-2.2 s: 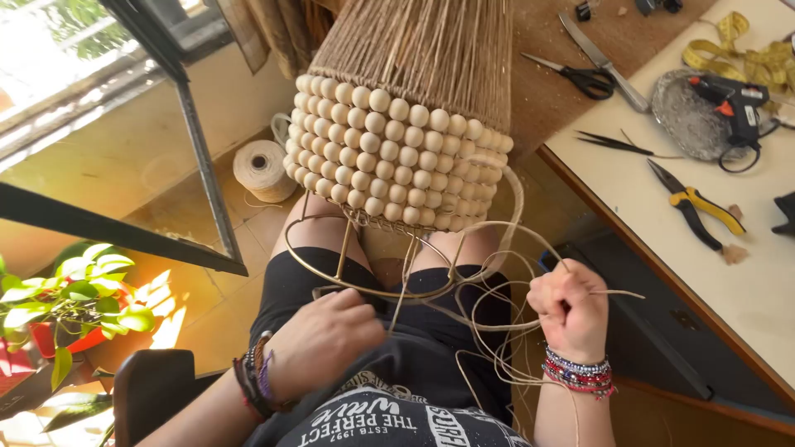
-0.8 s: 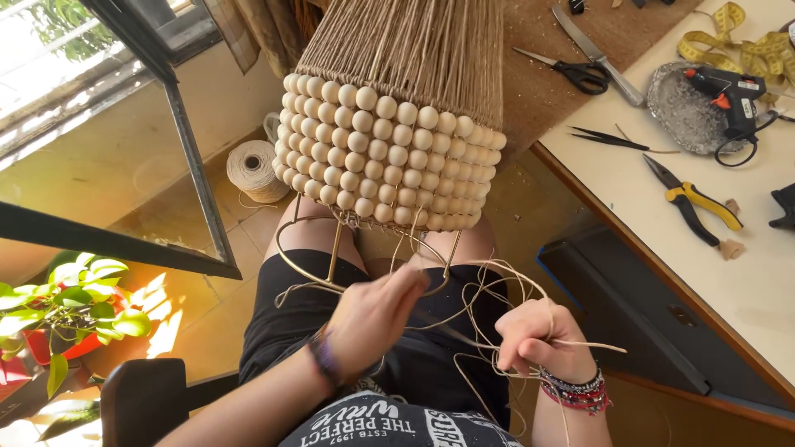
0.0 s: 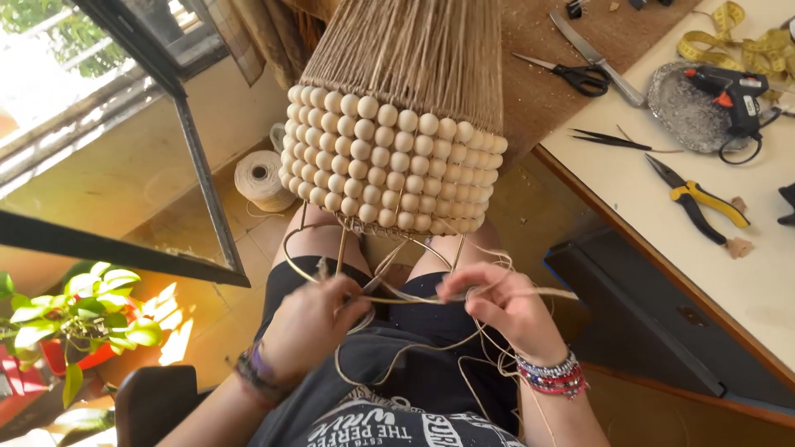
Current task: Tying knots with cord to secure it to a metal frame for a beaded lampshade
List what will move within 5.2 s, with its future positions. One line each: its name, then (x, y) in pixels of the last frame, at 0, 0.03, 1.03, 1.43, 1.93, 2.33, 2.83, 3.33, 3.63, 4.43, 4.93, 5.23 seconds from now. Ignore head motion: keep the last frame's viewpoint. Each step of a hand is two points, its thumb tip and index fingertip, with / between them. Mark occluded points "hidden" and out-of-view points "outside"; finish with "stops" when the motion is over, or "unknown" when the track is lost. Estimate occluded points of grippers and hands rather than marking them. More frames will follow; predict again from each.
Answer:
length of beige cord: (416, 299) (410, 299) (428, 296) (380, 277) (381, 259) (413, 251) (413, 265) (416, 270) (428, 253) (426, 235) (439, 239) (443, 242)
left hand: (361, 300)/(357, 290) (360, 310)/(358, 301) (408, 300)/(398, 300) (338, 319)/(316, 340) (406, 293)/(394, 304) (402, 256)/(394, 260) (401, 299)/(406, 290) (409, 302)/(414, 300) (417, 261)/(419, 249) (412, 236)/(405, 231) (414, 249)/(415, 245) (410, 249)/(407, 235)
right hand: (466, 301)/(447, 286) (461, 294)/(442, 274) (464, 280)/(448, 284) (439, 248)/(426, 268) (410, 254)/(406, 246) (424, 247)/(417, 246) (423, 236)/(421, 244) (421, 231)/(416, 244) (456, 251)/(437, 244) (448, 240)/(433, 234) (473, 241)/(457, 242) (477, 244)/(462, 249)

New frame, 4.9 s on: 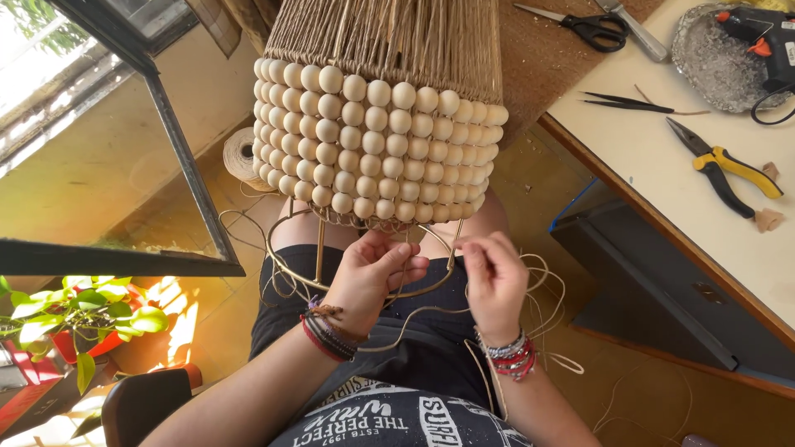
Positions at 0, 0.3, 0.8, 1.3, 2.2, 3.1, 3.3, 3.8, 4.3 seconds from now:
length of beige cord: (435, 236) (439, 240) (412, 238) (439, 242) (427, 242) (424, 288) (429, 248) (447, 316) (451, 301)
left hand: (408, 246)/(409, 240) (404, 245)/(401, 229) (405, 243)/(404, 229) (410, 249)/(407, 245) (410, 251)/(416, 254) (415, 318)/(423, 305) (433, 292)/(423, 239) (423, 292)/(428, 314) (423, 288)/(441, 273)
right hand: (472, 240)/(454, 240) (476, 245)/(460, 250) (431, 244)/(410, 223) (488, 240)/(479, 235) (442, 225)/(440, 225) (449, 290)/(441, 297) (451, 259)/(444, 272) (453, 274)/(441, 266) (436, 344)/(457, 353)

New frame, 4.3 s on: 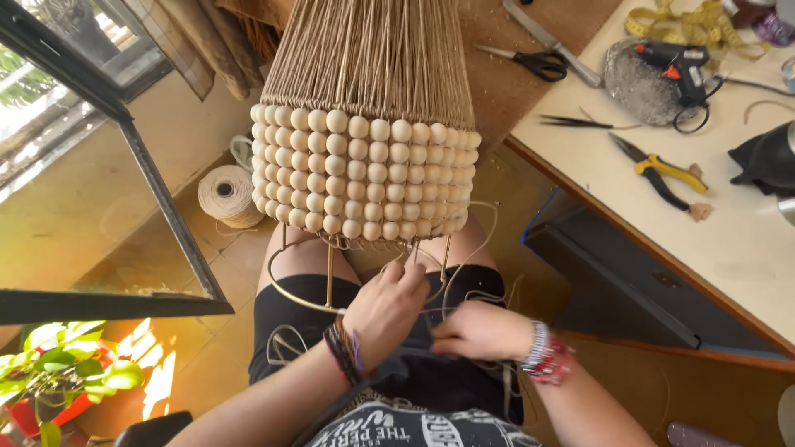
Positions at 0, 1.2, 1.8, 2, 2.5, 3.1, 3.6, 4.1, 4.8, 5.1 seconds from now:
length of beige cord: (437, 304) (411, 290) (435, 318) (441, 307) (439, 304) (439, 311) (445, 306) (443, 340) (442, 300) (423, 308)
left hand: (411, 294)/(426, 278) (444, 342)/(439, 344) (410, 299)/(411, 293) (414, 316)/(416, 315) (412, 297)/(414, 299) (418, 299)/(421, 297) (417, 305)/(448, 283) (444, 335)/(459, 322) (428, 300)/(448, 291) (408, 292)/(411, 291)
right hand: (428, 347)/(448, 354) (430, 264)/(410, 258) (460, 267)/(448, 252) (441, 271)/(439, 260) (446, 328)/(446, 330) (455, 325)/(457, 343) (457, 324)/(467, 340) (429, 288)/(433, 304) (444, 294)/(426, 292) (434, 293)/(426, 302)

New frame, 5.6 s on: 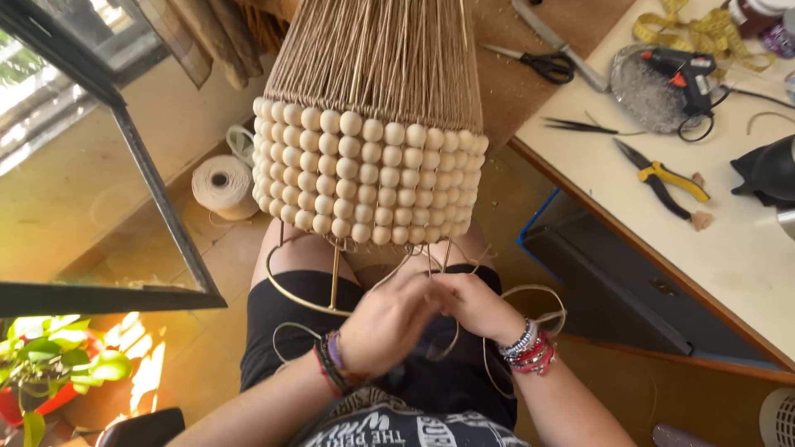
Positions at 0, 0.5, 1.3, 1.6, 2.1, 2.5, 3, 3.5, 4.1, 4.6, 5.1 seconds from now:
length of beige cord: (453, 335) (419, 295) (471, 302) (459, 311) (412, 324) (470, 330) (409, 310) (434, 307) (485, 302) (480, 351) (428, 331)
left hand: (436, 302)/(441, 302) (441, 359)/(426, 363) (410, 319)/(411, 320) (430, 312)/(416, 327) (414, 296)/(440, 265) (455, 352)/(441, 362) (404, 294)/(407, 288) (433, 359)/(414, 380) (426, 297)/(401, 250) (444, 317)/(435, 338) (417, 277)/(408, 243)
right hand: (427, 285)/(439, 306) (414, 283)/(402, 290) (546, 255)/(529, 272) (486, 284)/(487, 281) (411, 332)/(419, 335) (428, 258)/(417, 266) (415, 300)/(413, 306) (470, 283)/(454, 273) (562, 302)/(512, 275) (500, 300)/(481, 288) (421, 279)/(408, 267)

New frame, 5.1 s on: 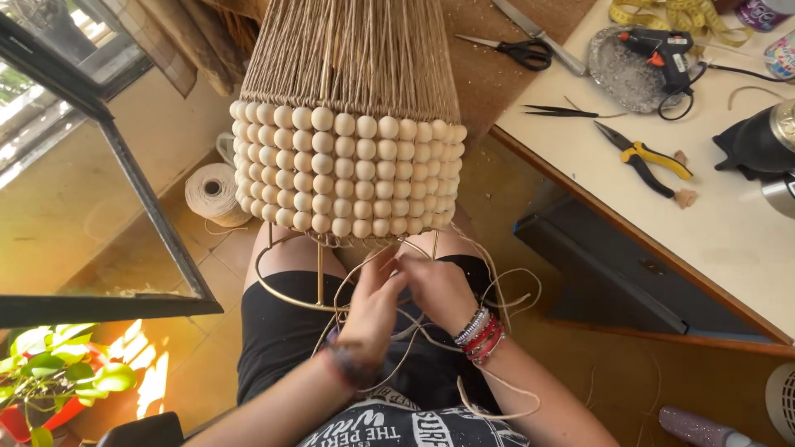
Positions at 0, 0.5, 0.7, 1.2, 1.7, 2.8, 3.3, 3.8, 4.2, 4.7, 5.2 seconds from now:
length of beige cord: (420, 328) (430, 344) (430, 332) (417, 335) (411, 332) (413, 302) (423, 327) (420, 312) (416, 307) (448, 315) (482, 300)
left hand: (405, 274)/(396, 241) (415, 309)/(429, 316) (413, 297)/(403, 259) (395, 249)/(397, 255) (396, 272)/(391, 281) (385, 266)/(390, 269) (407, 249)/(405, 261) (400, 262)/(397, 264) (381, 309)/(392, 313) (418, 270)/(428, 255) (435, 315)/(432, 307)
right hand: (411, 276)/(397, 265) (411, 244)/(404, 256) (395, 250)/(397, 265) (411, 241)/(408, 242) (387, 256)/(386, 267) (408, 257)/(393, 245) (402, 291)/(400, 293) (390, 272)/(398, 278) (408, 252)/(403, 273) (464, 343)/(472, 349) (577, 329)/(567, 294)

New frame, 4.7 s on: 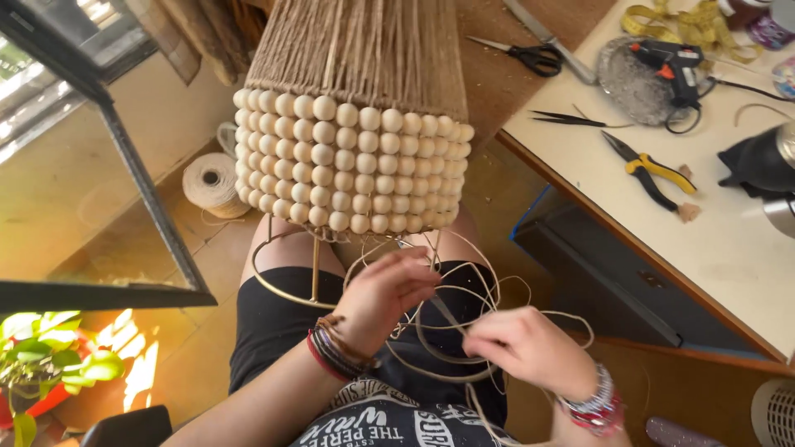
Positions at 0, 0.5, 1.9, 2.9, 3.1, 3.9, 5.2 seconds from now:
length of beige cord: (450, 317) (483, 302) (589, 345) (415, 317) (432, 308) (381, 301) (396, 249)
left hand: (422, 269)/(431, 255) (435, 315)/(432, 307) (588, 323)/(615, 337) (392, 289)/(411, 290) (429, 273)/(431, 289) (284, 311)/(258, 352) (384, 264)/(376, 275)
right hand: (466, 345)/(473, 352) (576, 336)/(568, 300) (585, 333)/(588, 335) (415, 275)/(425, 290) (451, 335)/(456, 343) (441, 258)/(425, 254) (414, 227)/(422, 220)

